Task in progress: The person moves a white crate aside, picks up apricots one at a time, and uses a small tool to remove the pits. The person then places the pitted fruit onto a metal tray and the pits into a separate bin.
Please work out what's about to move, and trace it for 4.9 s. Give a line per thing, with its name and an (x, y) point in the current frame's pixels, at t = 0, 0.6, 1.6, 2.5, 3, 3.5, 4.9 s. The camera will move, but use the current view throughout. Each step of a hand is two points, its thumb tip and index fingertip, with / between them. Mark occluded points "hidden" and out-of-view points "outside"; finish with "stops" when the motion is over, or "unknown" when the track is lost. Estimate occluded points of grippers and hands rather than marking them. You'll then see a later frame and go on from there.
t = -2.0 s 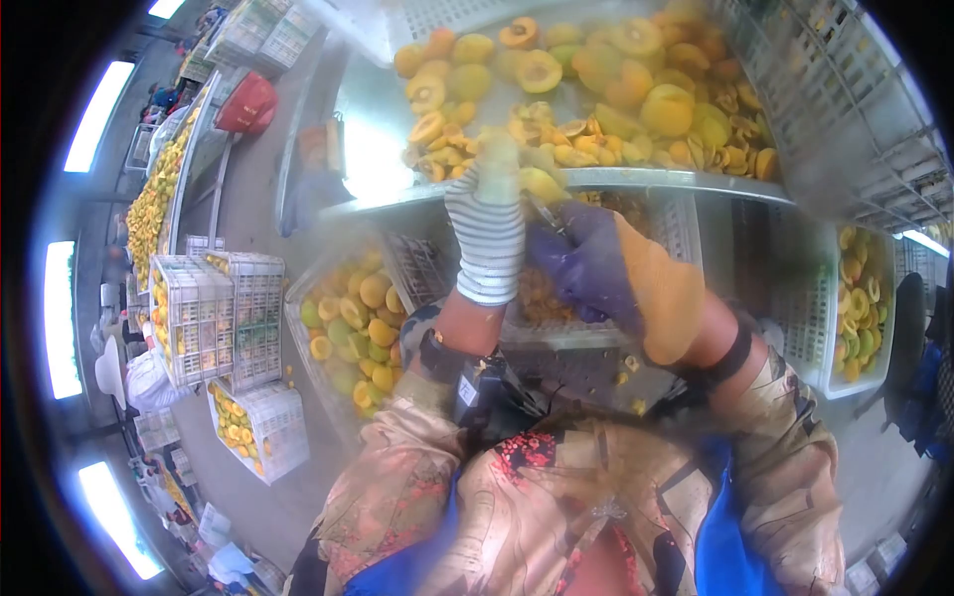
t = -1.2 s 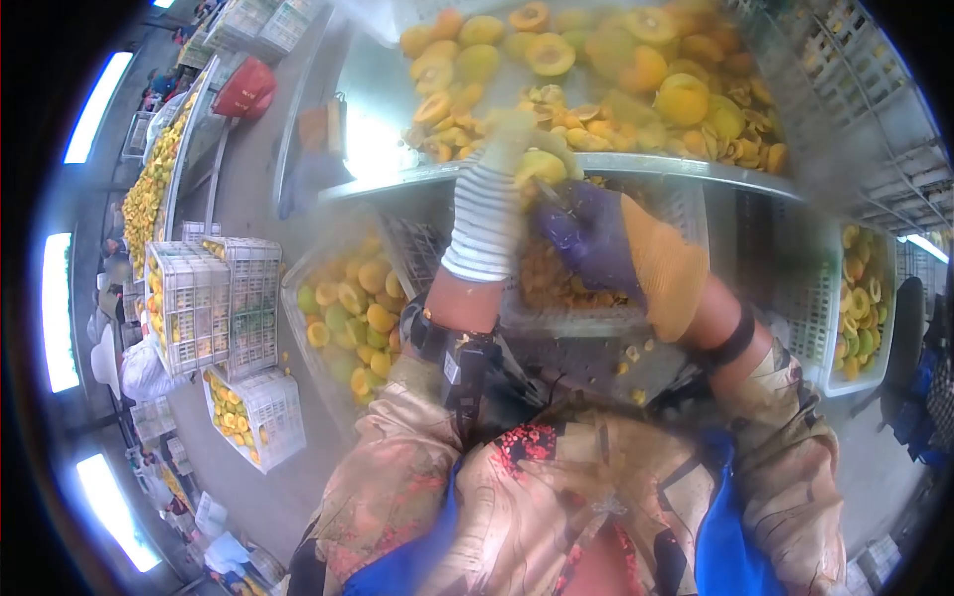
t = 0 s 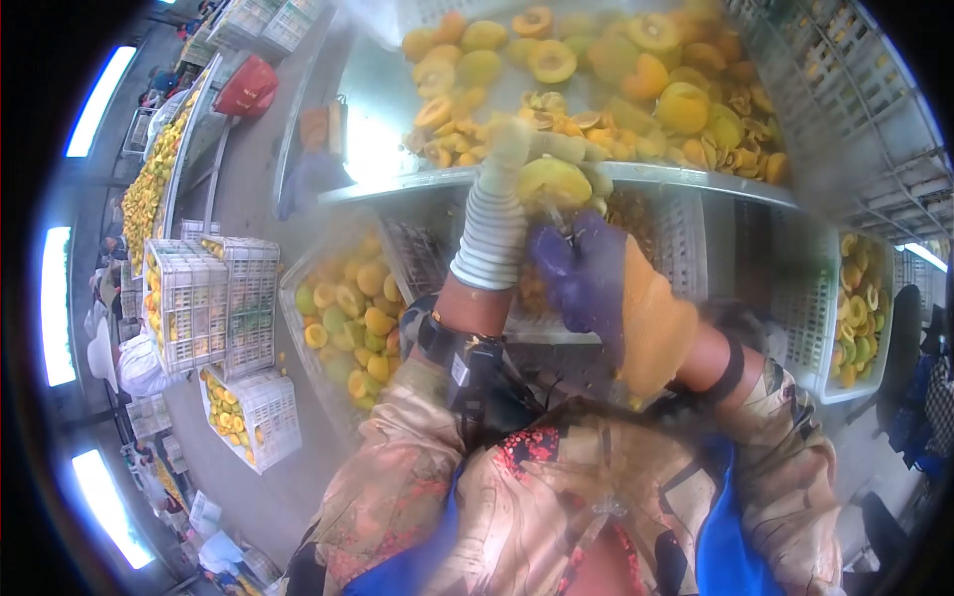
small metal pitting knife: (558, 221) hidden hidden (589, 172) hidden hidden (542, 177)
yellow apricot half: (434, 77) (434, 77) (434, 77) (434, 77) (422, 62) (542, 169) (528, 163)
left hand: (521, 122)/(595, 178) (482, 130)/(569, 146) (304, 349)/(304, 354) (360, 217)/(375, 204) (439, 63)/(427, 57) (560, 179)/(541, 125) (496, 122)/(515, 125)
right hand: (533, 234)/(560, 248) (511, 276)/(530, 276) (590, 215)/(584, 215) (584, 201)/(600, 205) (608, 194)/(612, 209) (618, 205)/(610, 181) (542, 207)/(565, 196)

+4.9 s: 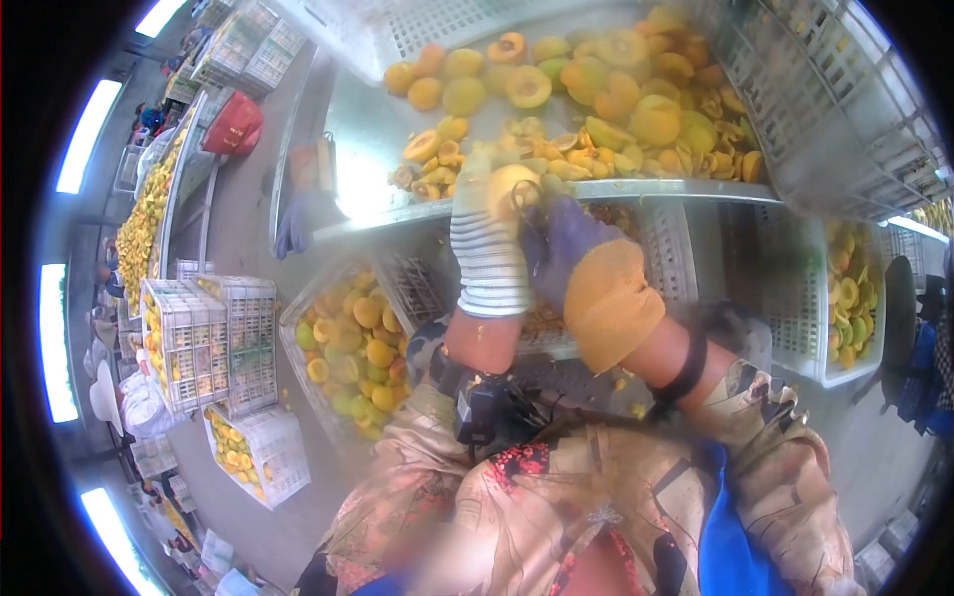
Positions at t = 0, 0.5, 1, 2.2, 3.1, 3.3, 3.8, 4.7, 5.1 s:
small metal pitting knife: (526, 203) (517, 217) hidden (524, 232) (527, 234) (539, 226) (570, 205) (577, 206) (582, 183)
yellow apricot half: (513, 191) (512, 198) (528, 195) (536, 204) (536, 196) (518, 196) (530, 198) hidden hidden
orange apricot half: (422, 146) (422, 146) (422, 146) (422, 146) (422, 146) (422, 146) (422, 146) (422, 146) (432, 128)
left hand: (479, 155)/(498, 156) (471, 166)/(500, 169) (508, 166)/(526, 168) (515, 175)/(543, 186) (519, 152)/(551, 169) (481, 147)/(519, 160) (503, 165)/(512, 162) (351, 198)/(346, 198) (456, 129)/(430, 114)
right hand: (529, 231)/(550, 219) (526, 241)/(544, 233) (534, 244)/(554, 232) (515, 257)/(522, 252) (522, 249)/(560, 242) (567, 238)/(556, 286) (588, 230)/(605, 220) (591, 226)/(605, 218) (571, 210)/(585, 203)

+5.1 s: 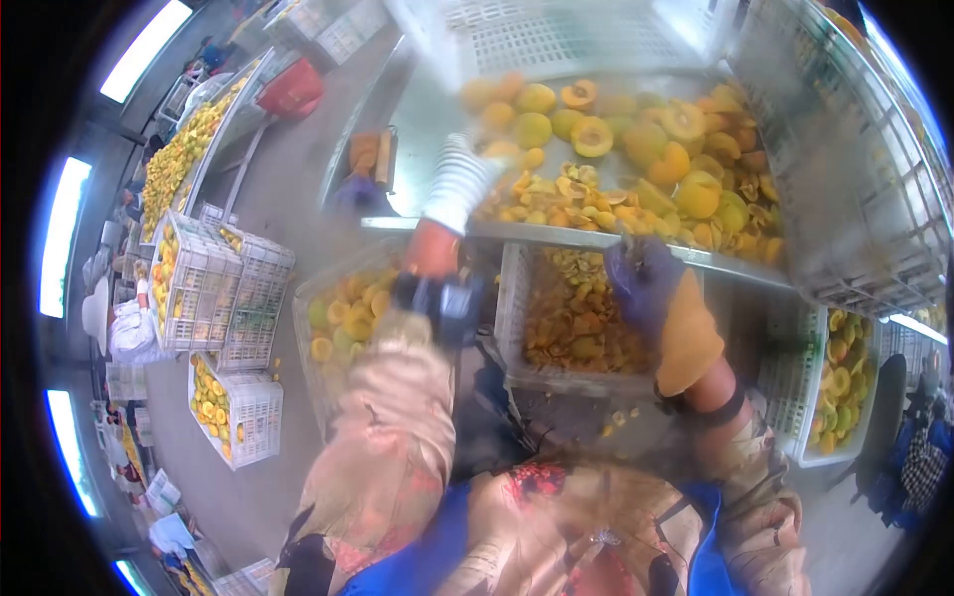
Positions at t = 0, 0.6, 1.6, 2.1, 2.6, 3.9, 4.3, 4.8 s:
small metal pitting knife: (626, 238) (645, 212) (570, 251) hidden hidden hidden hidden (591, 256)
orange apricot half: (502, 153) (614, 226) (572, 235) (576, 236) (574, 232) (595, 241) (590, 241) (587, 237)
left hand: (525, 160)/(502, 139) (590, 202)/(614, 195) (550, 212)/(567, 216) (563, 215)/(572, 220) (551, 210)/(563, 222) (578, 208)/(592, 232) (580, 201)/(592, 228) (578, 211)/(586, 194)
right hand: (612, 260)/(624, 256) (630, 226)/(619, 234) (580, 280)/(591, 277) (575, 275)/(590, 273) (568, 267)/(572, 290) (610, 334)/(616, 301) (633, 361)/(636, 328) (592, 274)/(603, 267)

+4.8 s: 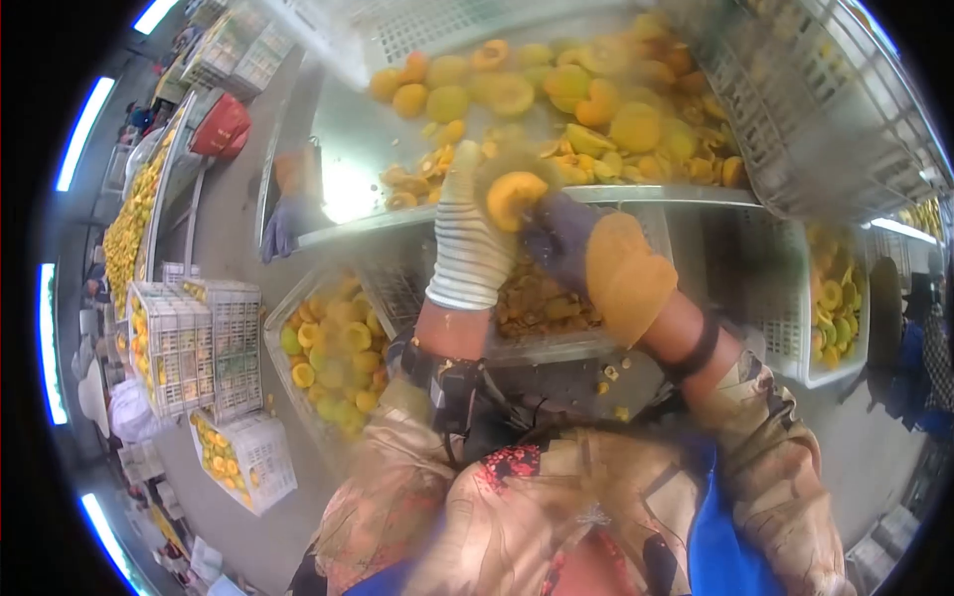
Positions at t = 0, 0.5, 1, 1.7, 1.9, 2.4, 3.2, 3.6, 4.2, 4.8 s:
small metal pitting knife: (528, 218) hidden hidden hidden hidden (506, 223) hidden hidden hidden (537, 190)
orange apricot half: (516, 198) (510, 198) (514, 204) (505, 206) (490, 207) (500, 207) (483, 205) hidden hidden hidden
greenish apricot half: (447, 104) (447, 104) (447, 104) (447, 104) (447, 104) (447, 104) (447, 104) (447, 104) (450, 96) (502, 198)
left hand: (501, 173)/(507, 153) (480, 158)/(519, 184) (503, 168)/(527, 193) (477, 177)/(497, 198) (484, 181)/(489, 196) (479, 170)/(511, 188) (461, 151)/(504, 173) (313, 270)/(325, 268) (464, 94)/(449, 80) (492, 169)/(497, 148)
right hand: (532, 236)/(544, 226) (513, 244)/(532, 227) (504, 250)/(521, 257) (505, 253)/(524, 247) (502, 250)/(520, 246) (497, 241)/(511, 254) (497, 254)/(507, 284) (592, 265)/(606, 257) (541, 228)/(561, 224) (526, 215)/(545, 214)

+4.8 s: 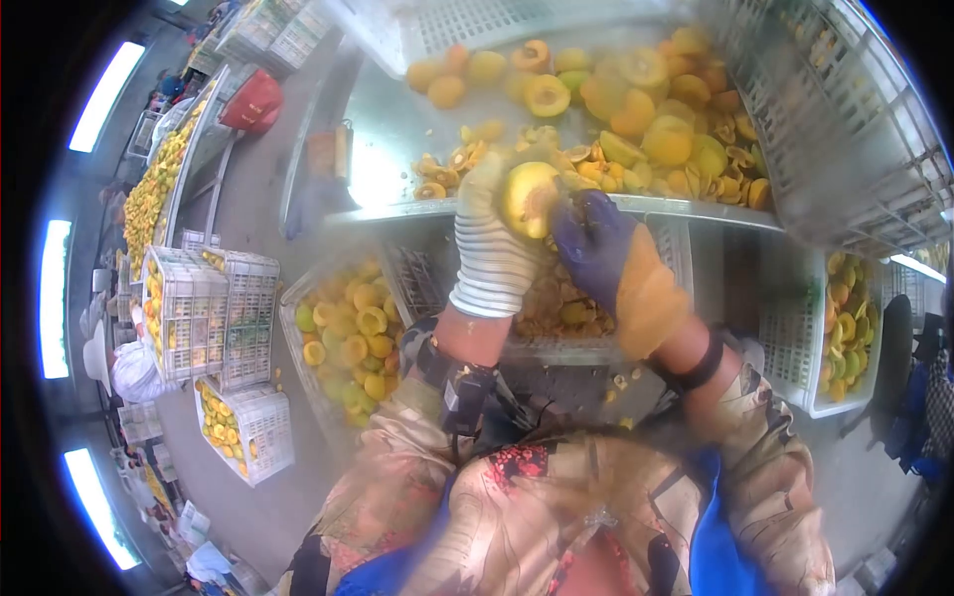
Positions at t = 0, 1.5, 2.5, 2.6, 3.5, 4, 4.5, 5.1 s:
small metal pitting knife: (566, 194) (532, 230) (518, 269) (545, 283) (602, 253) (565, 199) (544, 213) (543, 222)
greenish apricot half: (532, 198) (531, 206) (475, 202) (413, 230) hidden hidden hidden hidden
yellow-green apricot half: (547, 95) (547, 95) (547, 95) (547, 95) (489, 127) (547, 189) (538, 196) (548, 194)
left hand: (526, 169)/(531, 149) (502, 169)/(536, 181) (429, 168)/(468, 164) (382, 193)/(412, 189) (491, 119)/(502, 112) (543, 170)/(530, 143) (529, 194)/(521, 156) (534, 178)/(537, 163)
right hand: (555, 217)/(572, 218) (536, 248)/(550, 245) (526, 298)/(530, 268) (570, 306)/(575, 284) (613, 273)/(621, 273) (563, 223)/(588, 220) (544, 238)/(567, 236) (542, 239)/(556, 232)

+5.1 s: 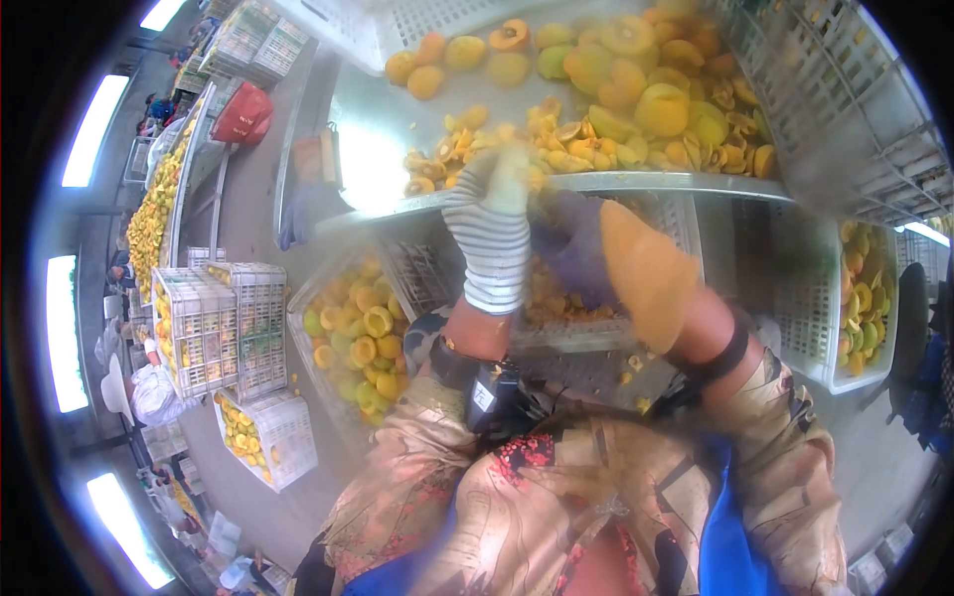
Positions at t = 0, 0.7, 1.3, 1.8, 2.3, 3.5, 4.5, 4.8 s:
small metal pitting knife: (531, 210) (528, 223) (510, 229) (523, 225) hidden (547, 198) (521, 215) (524, 221)
yellow-green apricot half: (534, 179) (524, 188) (526, 199) (518, 176) hidden hidden hidden hidden
orange apricot half: (425, 82) (425, 82) (425, 82) (425, 82) (425, 82) (521, 192) (519, 193) (518, 199)
left hand: (516, 164)/(518, 147) (506, 155)/(542, 162) (492, 154)/(548, 159) (457, 129)/(527, 133) (343, 180)/(335, 177) (479, 147)/(507, 130) (486, 160)/(518, 170) (499, 159)/(528, 168)
right hand: (531, 228)/(548, 218) (509, 246)/(520, 264) (519, 241)/(515, 283) (521, 259)/(544, 249) (645, 290)/(640, 274) (551, 220)/(579, 211) (528, 243)/(536, 224) (529, 245)/(543, 230)

